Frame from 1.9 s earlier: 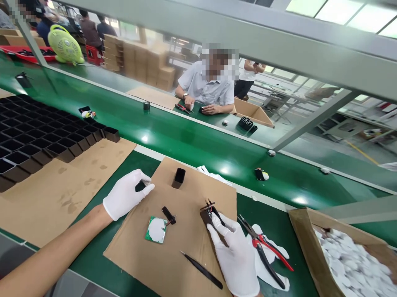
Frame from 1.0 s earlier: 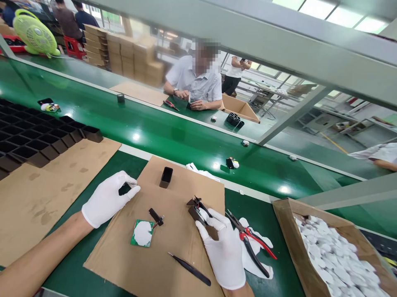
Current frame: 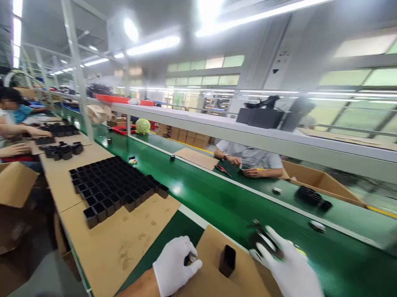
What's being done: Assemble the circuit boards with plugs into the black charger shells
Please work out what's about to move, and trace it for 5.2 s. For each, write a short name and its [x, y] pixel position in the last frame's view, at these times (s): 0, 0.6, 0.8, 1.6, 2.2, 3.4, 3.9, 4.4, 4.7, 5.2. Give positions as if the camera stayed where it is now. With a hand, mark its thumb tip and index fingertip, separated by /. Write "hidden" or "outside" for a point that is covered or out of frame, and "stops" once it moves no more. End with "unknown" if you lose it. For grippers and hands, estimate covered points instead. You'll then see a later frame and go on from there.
black charger shell with board and plug fitted: [263, 242] [232, 220] stops
black charger shell: [228, 260] [228, 260] [228, 260] outside outside outside outside outside outside outside
green circuit board with white pad and plug: [302, 267] [282, 246] [277, 241] outside outside outside outside outside outside outside
left hand: [196, 265]/[194, 262] [198, 279]/[199, 262] [216, 289]/[216, 243] outside outside outside outside outside outside outside
right hand: [259, 243]/[261, 231] [263, 219]/[265, 214] [269, 221]/[272, 216] outside outside outside outside outside outside outside

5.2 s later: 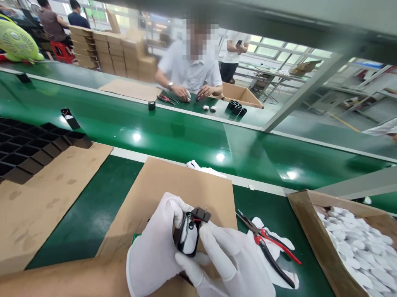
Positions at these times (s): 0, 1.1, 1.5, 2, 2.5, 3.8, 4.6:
black charger shell: [187, 235] [200, 212] [197, 214] [196, 213] [195, 213] [197, 214] [232, 209]
green circuit board with white pad and plug: [191, 234] [202, 210] [201, 213] [200, 212] [199, 212] [200, 211] hidden
left hand: [196, 227]/[184, 225] [167, 176]/[161, 179] [167, 178]/[161, 180] [167, 178]/[161, 181] stops
right hand: [189, 244]/[194, 226] [206, 221]/[200, 213] [205, 222]/[212, 216] [204, 220]/[209, 218] [204, 220]/[205, 215] [199, 221]/[197, 207] [240, 223]/[243, 206]

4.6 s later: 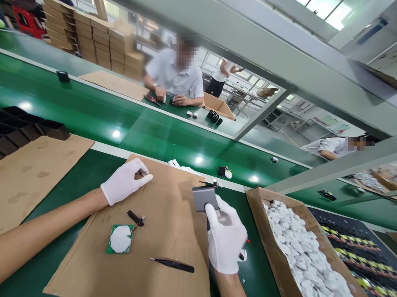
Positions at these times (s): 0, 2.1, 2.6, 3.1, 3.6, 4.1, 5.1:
black charger shell: [205, 199] hidden [213, 198] [177, 212] [178, 211] [179, 211] [178, 216]
left hand: [152, 175]/[146, 177] [152, 178]/[147, 179] [152, 178]/[146, 178] [157, 200]/[151, 194] [178, 231]/[172, 209] [180, 218]/[174, 210] [176, 211]/[185, 207]

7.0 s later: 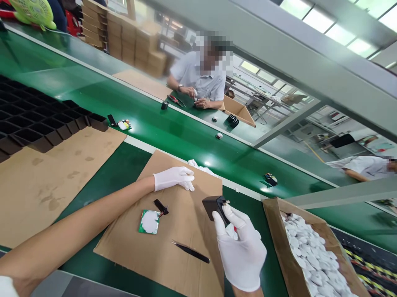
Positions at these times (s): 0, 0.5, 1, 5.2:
black charger shell: [215, 208] [214, 206] [210, 190] [74, 96]
green circuit board with white pad and plug: [150, 222] [150, 222] [150, 222] [156, 200]
left hand: [198, 180]/[195, 178] [199, 179]/[194, 180] [202, 171]/[201, 176] [50, 175]/[48, 162]
right hand: [211, 214]/[214, 206] [218, 209]/[208, 201] [214, 184]/[208, 174] [153, 198]/[155, 190]

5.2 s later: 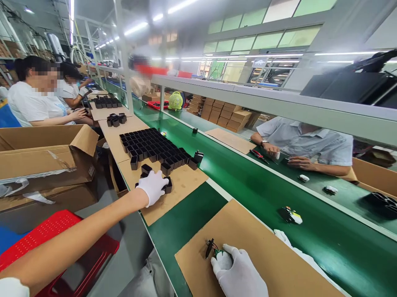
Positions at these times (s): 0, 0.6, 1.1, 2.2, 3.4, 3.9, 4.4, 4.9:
green circuit board with white pad and plug: [222, 260] [253, 270] [278, 289] [288, 295] outside outside outside outside
row of black charger shells: [152, 183] [195, 215] [203, 223] [210, 227] stops
black charger shell: [167, 185] [218, 222] [228, 228] outside outside outside stops
left hand: [163, 191]/[164, 184] [207, 234]/[212, 222] [194, 234]/[191, 200] outside outside/[277, 290] outside/[277, 294] outside outside
right hand: [220, 254]/[222, 247] [249, 262]/[251, 259] [267, 281]/[276, 269] [300, 285]/[272, 270] outside/[280, 293] outside outside outside/[268, 287]

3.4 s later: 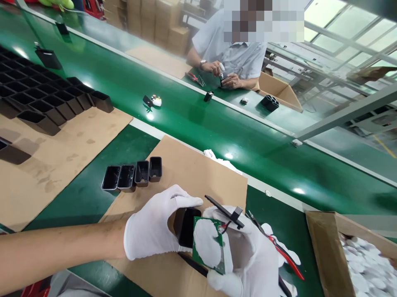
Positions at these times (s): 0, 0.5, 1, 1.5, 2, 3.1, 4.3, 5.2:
green circuit board with white pad and plug: [208, 243] [199, 237] [195, 235] [191, 229] [191, 210] hidden hidden hidden
black charger shell: [187, 228] [184, 230] [184, 231] [186, 228] [183, 211] [203, 214] [191, 213] [193, 210]
left hand: [200, 246]/[204, 206] [198, 242]/[205, 208] [197, 246]/[203, 212] [192, 232]/[197, 218] [192, 215]/[193, 205] [192, 242]/[201, 189] [195, 205]/[195, 192] [196, 216]/[195, 191]
right hand: [190, 275]/[204, 215] [191, 258]/[209, 217] [188, 250]/[199, 226] [179, 238]/[194, 210] [189, 222]/[186, 209] [202, 238]/[210, 194] [181, 228]/[185, 208] [181, 222]/[185, 203]

